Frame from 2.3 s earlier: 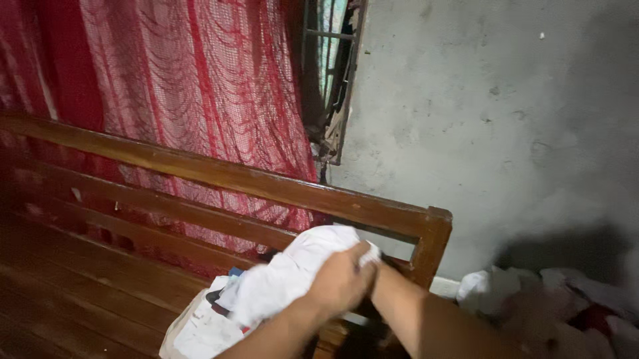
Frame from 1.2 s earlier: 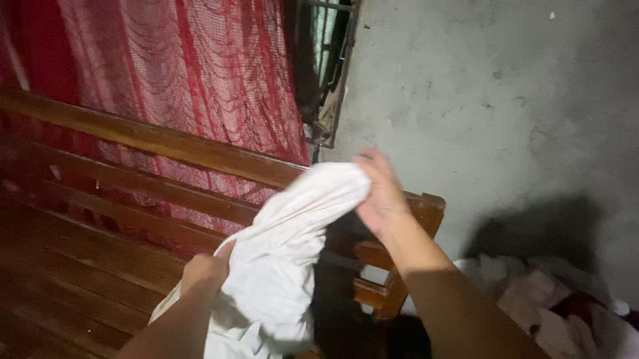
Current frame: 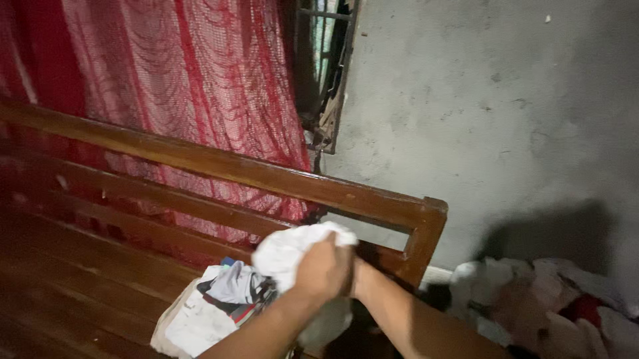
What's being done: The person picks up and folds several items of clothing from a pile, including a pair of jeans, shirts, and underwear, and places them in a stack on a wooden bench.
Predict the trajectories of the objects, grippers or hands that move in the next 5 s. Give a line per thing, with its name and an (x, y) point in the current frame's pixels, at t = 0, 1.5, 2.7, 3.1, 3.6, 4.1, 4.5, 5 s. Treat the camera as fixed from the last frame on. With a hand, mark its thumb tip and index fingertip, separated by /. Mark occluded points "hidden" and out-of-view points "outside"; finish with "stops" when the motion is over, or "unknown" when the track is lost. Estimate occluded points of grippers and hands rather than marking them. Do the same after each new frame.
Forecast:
white shorts: (300, 264) (340, 284) (338, 247) (321, 286) (324, 276) (311, 257) (326, 291) (318, 302)
left hand: (350, 247)/(338, 249) (324, 226)/(341, 227) (329, 189)/(337, 190) (307, 224)/(317, 236) (314, 224)/(334, 226) (265, 206)/(268, 212) (333, 224)/(337, 236) (306, 242)/(290, 251)
right hand: (314, 240)/(300, 249) (340, 208)/(340, 195) (324, 255)/(317, 255) (330, 234)/(315, 247) (319, 255)/(310, 260) (377, 219)/(379, 228) (343, 245)/(329, 240) (342, 262)/(350, 259)

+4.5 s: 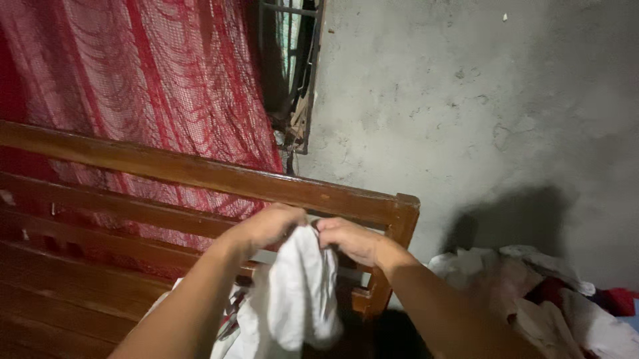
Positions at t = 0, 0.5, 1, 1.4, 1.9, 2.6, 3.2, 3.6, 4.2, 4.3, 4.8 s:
white shorts: (300, 289) (294, 300) (316, 274) (313, 283) (321, 276) (293, 265) (266, 320) (152, 207) (180, 279) (191, 279) (211, 294)
left hand: (304, 222)/(309, 233) (278, 240)/(262, 251) (274, 223)/(259, 220) (254, 213)/(267, 214) (276, 220)/(269, 222) (281, 207)/(295, 204) (252, 276)/(249, 285) (171, 203)/(161, 190) (211, 296)/(194, 275) (214, 302)/(217, 271) (228, 326)/(227, 306)
right hand: (315, 242)/(301, 237) (315, 259)/(324, 255) (338, 236)/(323, 232) (351, 216)/(347, 216) (353, 203)/(356, 190) (311, 251)/(315, 212) (293, 305)/(293, 271) (228, 223)/(228, 204) (236, 299)/(247, 281) (240, 308)/(251, 290) (258, 340)/(256, 308)

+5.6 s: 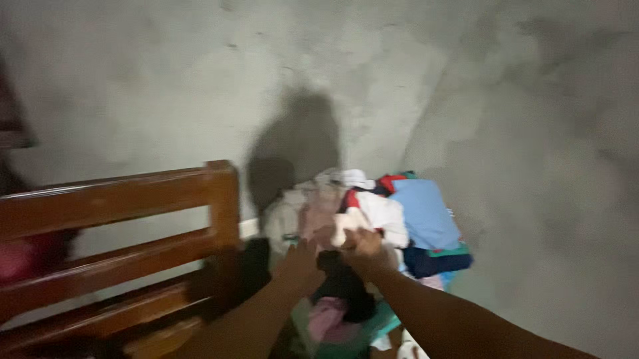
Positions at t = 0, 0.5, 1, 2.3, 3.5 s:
cream underwear: (348, 227) (351, 208) (225, 240) outside (8, 350)
left hand: (317, 277)/(309, 246) (355, 233)/(347, 213) (213, 198)/(217, 204) outside outside
right hand: (341, 249)/(343, 228) (351, 214)/(349, 205) (257, 162)/(251, 169) (90, 245)/(69, 273) (99, 244)/(89, 248)

